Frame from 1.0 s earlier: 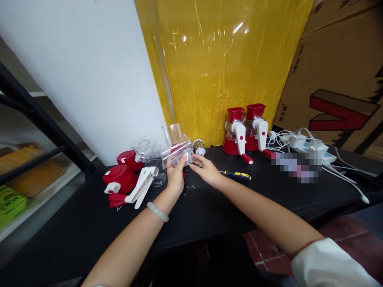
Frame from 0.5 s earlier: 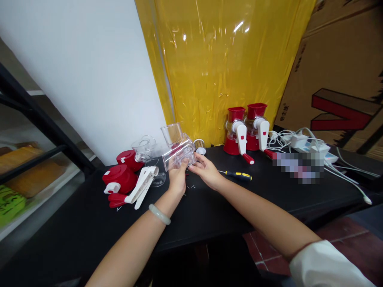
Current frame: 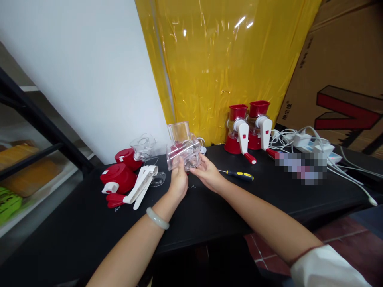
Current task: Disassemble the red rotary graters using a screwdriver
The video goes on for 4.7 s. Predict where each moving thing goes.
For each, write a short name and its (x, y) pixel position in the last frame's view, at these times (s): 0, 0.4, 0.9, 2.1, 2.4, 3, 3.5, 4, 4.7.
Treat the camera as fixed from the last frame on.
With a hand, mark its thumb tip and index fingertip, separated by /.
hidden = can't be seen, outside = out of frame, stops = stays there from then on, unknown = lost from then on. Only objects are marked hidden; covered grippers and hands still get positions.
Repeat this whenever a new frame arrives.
clear plastic grater housing: (183, 148) (184, 149) (175, 149) (156, 136) (112, 146) (100, 158) (100, 162) (101, 161) (131, 130)
small clear plastic mounting plate: (191, 163) (194, 164) hidden (193, 177) stops
pair of white crank handles with red grips: (138, 187) (138, 187) (138, 187) (138, 187) (138, 187) (132, 191) (125, 189) (112, 186) (112, 186)
left hand: (181, 157)/(185, 152) (191, 163)/(186, 154) (187, 161)/(179, 151) (168, 150)/(163, 144) (118, 161)/(116, 156) (106, 172)/(102, 170) (105, 173)/(103, 171) (105, 174)/(102, 173) (131, 121)/(124, 117)
right hand: (191, 170)/(193, 152) (194, 168)/(195, 151) (212, 156)/(203, 152) (188, 217)/(185, 213) (187, 203)/(187, 202) (152, 174)/(145, 170) (145, 167)/(137, 166) (149, 165)/(141, 155) (133, 150)/(135, 102)

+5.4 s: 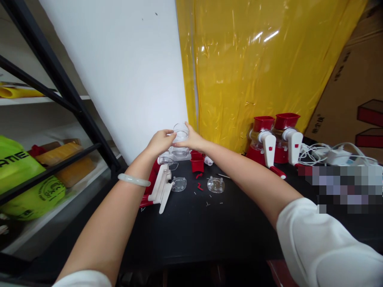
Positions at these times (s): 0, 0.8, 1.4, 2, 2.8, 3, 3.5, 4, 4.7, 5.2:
clear plastic grater housing: (180, 143) (182, 153) stops
small clear plastic mounting plate: (215, 185) (215, 185) (215, 185) (216, 184) (207, 179) (196, 178) (179, 181) (180, 181) (178, 183) (176, 185)
left hand: (179, 135)/(174, 133) (185, 151)/(177, 145) (174, 158)/(169, 146) (196, 181)/(197, 175) (203, 185)/(205, 181) (188, 182)/(189, 178) (160, 191)/(160, 188) (164, 196)/(165, 194) (167, 193)/(166, 185) (166, 192)/(166, 184)
right hand: (173, 146)/(186, 122) (177, 154)/(182, 142) (174, 151)/(184, 140) (224, 182)/(221, 184) (214, 172)/(210, 173) (201, 171)/(198, 172) (186, 175)/(182, 176) (188, 174)/(183, 175) (185, 176)/(181, 178) (180, 191)/(176, 187)

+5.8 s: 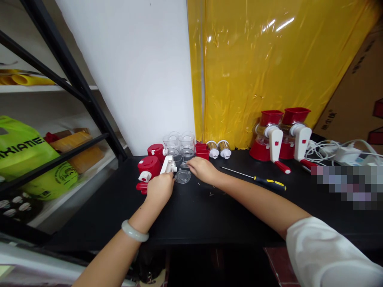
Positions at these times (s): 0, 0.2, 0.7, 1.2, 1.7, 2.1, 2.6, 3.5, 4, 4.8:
small clear plastic mounting plate: (183, 171) (185, 163) (183, 164) (182, 164) (182, 164) (182, 168) stops
pair of white crank handles with red grips: (166, 168) (166, 184) (166, 184) (166, 184) (166, 184) (166, 184) (167, 177) stops
left hand: (174, 180)/(170, 180) (180, 171)/(177, 162) (181, 167)/(177, 167) (186, 176)/(178, 166) (180, 168)/(177, 164) (177, 167)/(178, 162) (169, 165)/(170, 164) stops
right hand: (189, 167)/(186, 167) (189, 158)/(186, 157) (179, 178)/(179, 156) (179, 174)/(176, 153) (179, 179)/(177, 156) (182, 180)/(176, 162) (179, 181)/(181, 165) (182, 186)/(182, 162) (183, 182)/(182, 162) (186, 182)/(185, 162)

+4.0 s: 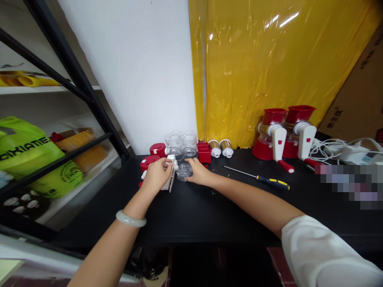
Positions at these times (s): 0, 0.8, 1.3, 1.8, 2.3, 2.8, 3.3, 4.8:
red food pusher: (275, 115) (275, 115) (275, 115) (275, 115) (275, 115) (272, 109) (270, 111) (203, 131)
white crank handle with red grip: (279, 144) (279, 144) (279, 144) (279, 144) (279, 144) (276, 148) (255, 155) (263, 141)
clear plastic grater housing: (266, 131) (266, 131) (266, 131) (266, 131) (266, 131) (269, 129) (271, 127) (274, 123)
left hand: (172, 164)/(171, 163) (173, 165)/(171, 163) (173, 164)/(172, 163) (179, 163)/(176, 160) (235, 146)/(231, 137) (291, 136)/(264, 120) (278, 134)/(261, 125) (269, 168)/(262, 151)
right hand: (185, 181)/(184, 160) (188, 180)/(187, 161) (188, 180)/(186, 160) (194, 171)/(194, 152) (276, 113)/(281, 100) (264, 120)/(266, 107) (258, 121)/(270, 113) (199, 135)/(203, 126)

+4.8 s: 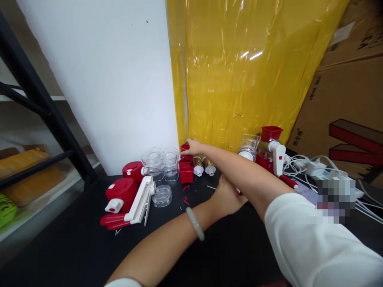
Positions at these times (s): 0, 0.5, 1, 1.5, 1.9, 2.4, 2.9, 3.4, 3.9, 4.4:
red food pusher: (186, 150) (194, 151) (188, 149) (186, 157) stops
white crank handle with red grip: (244, 162) (238, 183) (238, 183) (238, 183) (238, 183) (238, 183) (240, 171) (232, 159) (230, 157) (206, 167)
clear plastic grater housing: (250, 146) (250, 146) (250, 146) (250, 146) (250, 146) (250, 146) (250, 150) (251, 154) (251, 155) (255, 153)
left hand: (251, 194)/(242, 173) (197, 158)/(190, 145) (188, 148)/(181, 145) (176, 148)/(173, 149) (179, 149)/(175, 150) (186, 152)/(183, 152) (249, 173)/(235, 154) (236, 165)/(235, 153) (234, 155)/(229, 156) (212, 143)/(216, 151)
right hand: (181, 154)/(186, 144) (183, 139)/(191, 158) (190, 147)/(189, 145) (186, 154)/(185, 153) (184, 153)/(183, 151) (194, 142)/(194, 138) unknown

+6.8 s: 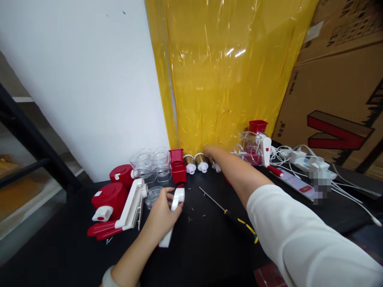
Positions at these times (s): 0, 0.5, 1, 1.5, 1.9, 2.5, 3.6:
white crank handle with red grip: (172, 217) (172, 217) (173, 218) (176, 215) (178, 202) (175, 200) (175, 200)
red grater suction base: hidden (236, 179) (236, 179) (236, 179) (236, 179) (244, 176) (241, 175)
left hand: (181, 201)/(174, 191) (182, 202)/(177, 193) (183, 205)/(182, 199) (182, 210)/(184, 201) (188, 204)/(183, 188) (243, 178)/(237, 170) (239, 175)/(235, 172)

